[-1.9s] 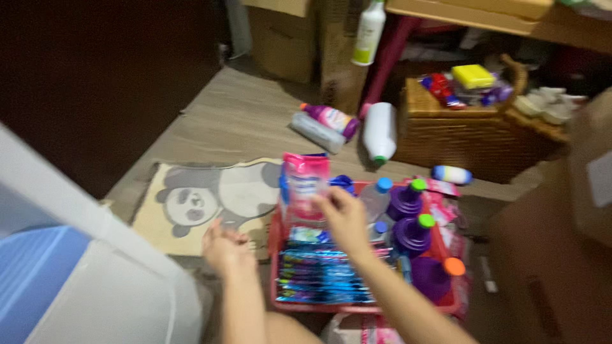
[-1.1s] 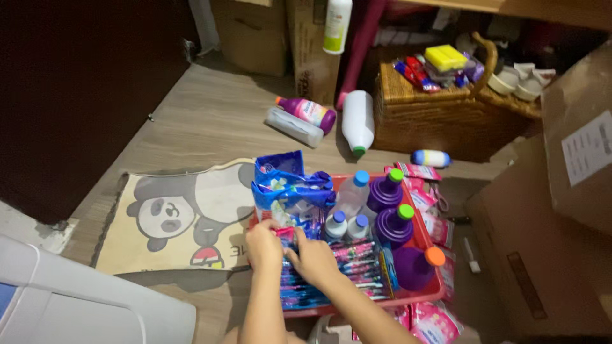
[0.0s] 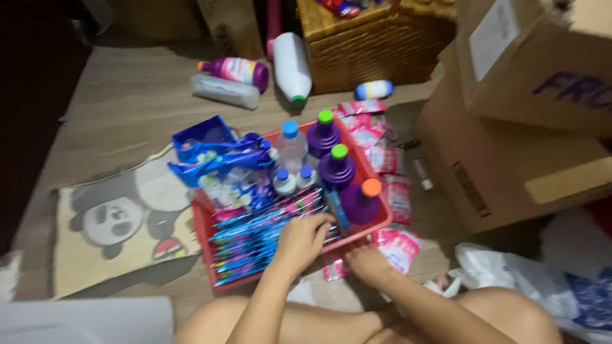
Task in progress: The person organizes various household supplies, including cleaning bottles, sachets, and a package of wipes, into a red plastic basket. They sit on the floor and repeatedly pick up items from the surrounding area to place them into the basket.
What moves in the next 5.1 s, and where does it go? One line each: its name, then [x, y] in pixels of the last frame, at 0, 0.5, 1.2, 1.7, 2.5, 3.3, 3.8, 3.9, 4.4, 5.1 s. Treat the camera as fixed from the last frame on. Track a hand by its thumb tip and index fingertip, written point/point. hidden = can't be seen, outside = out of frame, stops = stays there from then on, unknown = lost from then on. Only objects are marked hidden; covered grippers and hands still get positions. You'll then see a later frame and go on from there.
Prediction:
pink detergent sachet: [342, 268] [339, 241] [265, 187] [260, 208] hidden hidden hidden hidden hidden hidden
pink detergent sachet: [399, 247] [399, 247] [399, 247] [399, 247] [396, 239] [259, 176] [256, 189] [259, 188] hidden hidden
pink detergent sachet: hidden hidden hidden hidden hidden [369, 246] [369, 246] [369, 246] [369, 246] [402, 246]
left hand: [330, 224]/[335, 221] [347, 243]/[335, 224] [232, 210]/[234, 204] [248, 207]/[251, 198] [379, 272]/[384, 264] [273, 208]/[273, 207] [268, 200]/[266, 193] [268, 198]/[271, 190] [287, 188]/[291, 181] [320, 192]/[326, 188]
right hand: [352, 266]/[350, 253] [358, 261]/[353, 241] [272, 173]/[266, 169] [258, 212]/[253, 204] [388, 267]/[393, 243] [330, 159]/[302, 156] [285, 193]/[276, 186] [288, 190]/[283, 185] [346, 171]/[334, 161] [395, 241]/[389, 233]

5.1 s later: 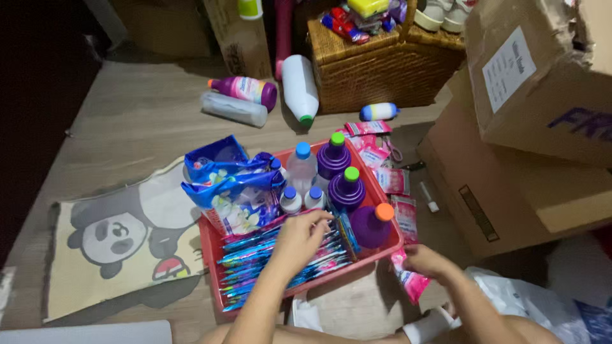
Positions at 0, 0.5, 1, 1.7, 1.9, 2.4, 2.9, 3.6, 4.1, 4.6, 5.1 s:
pink detergent sachet: [410, 276] [378, 295] [332, 237] [299, 196] [292, 188] hidden hidden hidden hidden hidden hidden
pink detergent sachet: [405, 218] [405, 218] [405, 218] [405, 218] [405, 218] [405, 218] [405, 218] [405, 218] [392, 211] [394, 177] [244, 191]
left hand: [326, 222]/[332, 217] [374, 268]/[366, 256] [304, 211]/[311, 212] [291, 236]/[291, 228] [296, 226]/[294, 224] [304, 240]/[296, 227] [306, 237]/[294, 203] [313, 232]/[305, 206] [325, 225]/[320, 197] [289, 197]/[288, 182] [231, 210]/[220, 194]
right hand: [403, 269]/[396, 259] [415, 245]/[394, 239] [361, 265]/[391, 196] [307, 206]/[304, 205] [316, 185]/[308, 177] [321, 208]/[317, 207] [307, 212]/[302, 206] [315, 217]/[304, 208] [381, 227]/[402, 209] [395, 188]/[404, 161] [261, 199]/[250, 165]

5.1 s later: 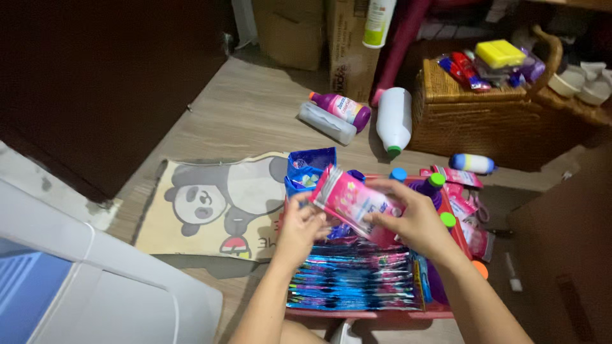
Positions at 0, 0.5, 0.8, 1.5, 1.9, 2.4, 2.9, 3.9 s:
pink detergent sachet: [357, 204] [375, 235] hidden hidden hidden hidden hidden hidden
blue floral detergent bag: [330, 225] [330, 225] [330, 225] [328, 202] [338, 205] [338, 205] [338, 205] [332, 209]
left hand: [325, 217]/[318, 198] [360, 230]/[344, 234] [359, 240]/[341, 246] [364, 233]/[352, 227] [337, 245]/[327, 231] [337, 251]/[328, 234] [342, 254]/[335, 238] [315, 200]/[316, 214]
right hand: [369, 217]/[367, 181] [389, 239]/[386, 228] [351, 206]/[363, 180] [354, 203]/[358, 193] [384, 217]/[388, 199] [362, 250]/[367, 235] [358, 256]/[362, 241] [330, 236]/[353, 188]

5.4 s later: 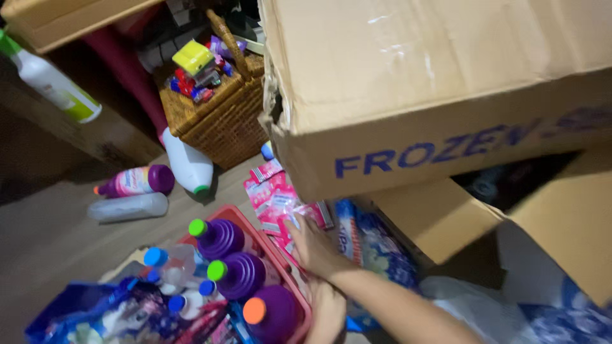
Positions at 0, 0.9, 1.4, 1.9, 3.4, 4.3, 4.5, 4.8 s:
pink detergent sachet: [308, 218] [310, 248] [284, 332] [155, 343] [68, 300] outside hidden hidden
pink detergent sachet: hidden hidden [288, 287] [249, 323] outside outside outside [60, 332]
left hand: [347, 287]/[337, 261] [301, 281]/[283, 261] outside/[237, 312] outside outside/[8, 330] outside outside outside
right hand: [293, 252]/[286, 217] [312, 248]/[296, 237] [270, 312]/[261, 293] [245, 292]/[243, 277] outside/[86, 307] outside [96, 301]/[98, 309] [46, 332]/[43, 306]

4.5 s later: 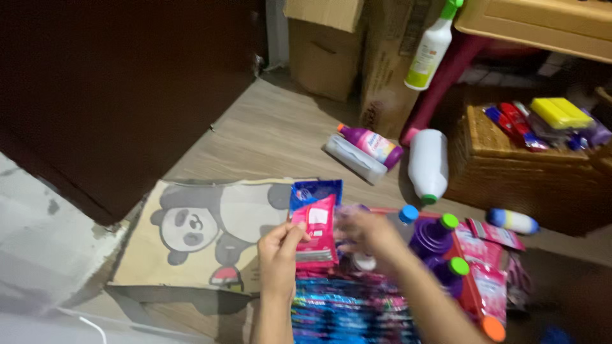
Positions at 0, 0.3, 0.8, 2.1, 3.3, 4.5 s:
pink detergent sachet: [315, 231] [372, 232] [368, 229] [349, 271] hidden hidden
pink detergent sachet: [491, 294] [491, 294] [491, 294] [491, 294] [491, 294] [479, 288]
left hand: [304, 225]/[311, 232] [352, 242]/[348, 247] [343, 241]/[326, 221] [342, 266]/[345, 266] [327, 277]/[331, 278] [409, 275]/[417, 268]
right hand: [354, 217]/[339, 220] [368, 224]/[361, 199] [384, 216]/[382, 208] [350, 272]/[346, 268] [335, 276]/[356, 285] [471, 290]/[479, 286]

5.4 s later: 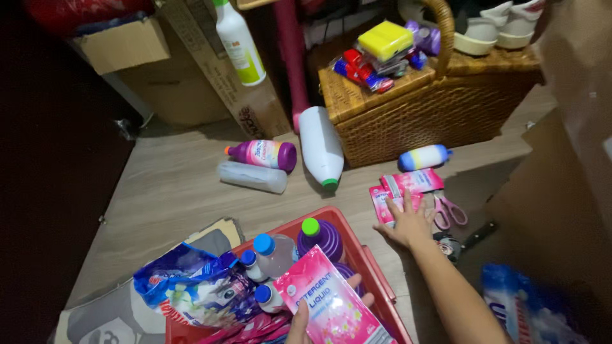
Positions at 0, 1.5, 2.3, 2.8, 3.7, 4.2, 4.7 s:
pink detergent sachet: [330, 304] outside [250, 306] [254, 305] [261, 304] [269, 312] hidden
left hand: [298, 298]/[328, 267] outside/[308, 318] [247, 313]/[245, 300] [246, 318]/[253, 306] [244, 307]/[249, 306] [259, 315]/[258, 304] [263, 319]/[261, 290]
right hand: [376, 227]/[386, 197] outside [264, 313]/[253, 301] [253, 313]/[241, 303] [262, 343]/[263, 335] [274, 314]/[274, 305] [291, 302]/[285, 285]

